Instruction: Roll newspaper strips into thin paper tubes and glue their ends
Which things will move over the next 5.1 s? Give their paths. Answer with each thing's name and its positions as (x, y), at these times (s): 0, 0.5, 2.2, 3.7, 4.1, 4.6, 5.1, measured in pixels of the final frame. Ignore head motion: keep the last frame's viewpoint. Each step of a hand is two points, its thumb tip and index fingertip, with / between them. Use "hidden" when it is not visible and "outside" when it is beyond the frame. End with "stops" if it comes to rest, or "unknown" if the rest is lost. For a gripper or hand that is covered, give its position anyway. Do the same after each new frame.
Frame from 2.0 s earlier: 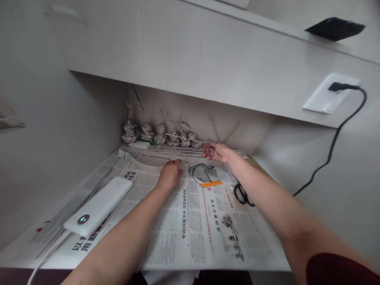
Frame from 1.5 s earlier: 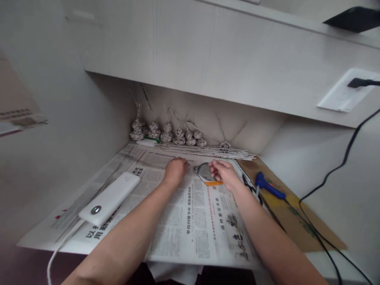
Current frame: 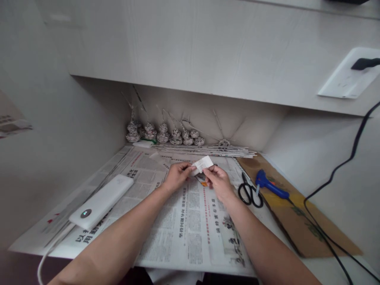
long newspaper strip: (167, 165) (200, 163) (198, 230) (195, 217) stops
left hand: (195, 167)/(196, 170) (194, 164)/(196, 165) outside (194, 169)/(195, 169) (196, 172)/(198, 172) stops
right hand: (205, 169)/(207, 173) (212, 166)/(214, 165) (202, 184)/(196, 182) (209, 169)/(208, 172) (213, 168)/(210, 172) (212, 164)/(218, 168) (206, 170)/(205, 172)

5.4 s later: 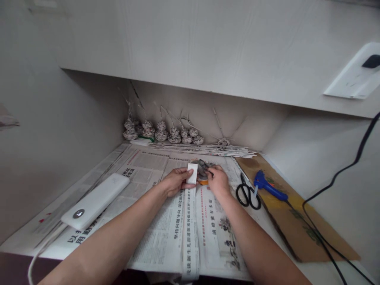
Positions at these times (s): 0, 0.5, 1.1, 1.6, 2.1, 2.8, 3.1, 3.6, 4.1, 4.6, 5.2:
long newspaper strip: (191, 222) (190, 224) (189, 224) (188, 223) (188, 225) (188, 227) stops
left hand: (194, 171)/(197, 173) (196, 172)/(198, 173) (197, 174)/(199, 178) (194, 169)/(196, 172) (199, 175)/(199, 179) (200, 175)/(203, 181) (201, 176)/(204, 181) (202, 176)/(203, 182) (204, 180)/(205, 184) stops
right hand: (207, 171)/(205, 170) (203, 169)/(200, 167) (196, 177)/(194, 184) (201, 175)/(196, 170) (198, 175)/(194, 174) (201, 174)/(197, 174) (201, 173)/(198, 175) (202, 172)/(199, 176) (201, 174)/(199, 178) (198, 172)/(204, 181) (200, 177)/(198, 180)

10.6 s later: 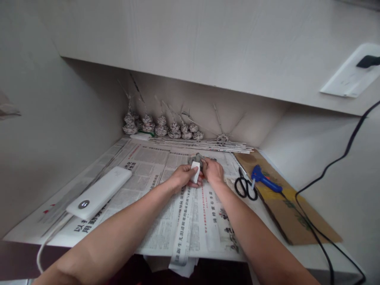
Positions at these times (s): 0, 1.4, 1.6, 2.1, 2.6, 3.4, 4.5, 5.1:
right hand: (203, 160)/(203, 163) (198, 161)/(196, 166) (198, 163)/(195, 166) (199, 163)/(197, 168) (198, 163)/(198, 167) (197, 162)/(199, 167) (197, 163)/(198, 168) (197, 166)/(198, 170)

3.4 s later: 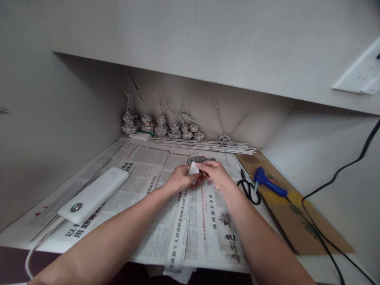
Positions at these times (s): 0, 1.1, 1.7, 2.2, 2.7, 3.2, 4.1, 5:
left hand: (202, 175)/(202, 177) (203, 174)/(201, 177) (201, 167)/(201, 175) (202, 170)/(202, 175) stops

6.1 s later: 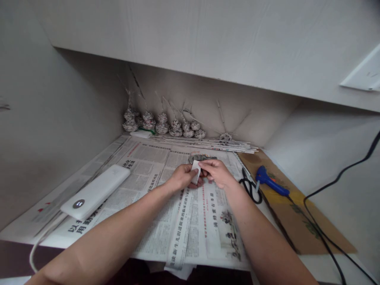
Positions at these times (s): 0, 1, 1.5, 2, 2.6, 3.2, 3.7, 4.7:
left hand: (202, 169)/(202, 174) (203, 172)/(203, 174) (203, 178)/(204, 177) (205, 176)/(203, 173) (202, 168)/(202, 175) (204, 171)/(203, 178) (207, 175)/(205, 180) (207, 174)/(207, 181)

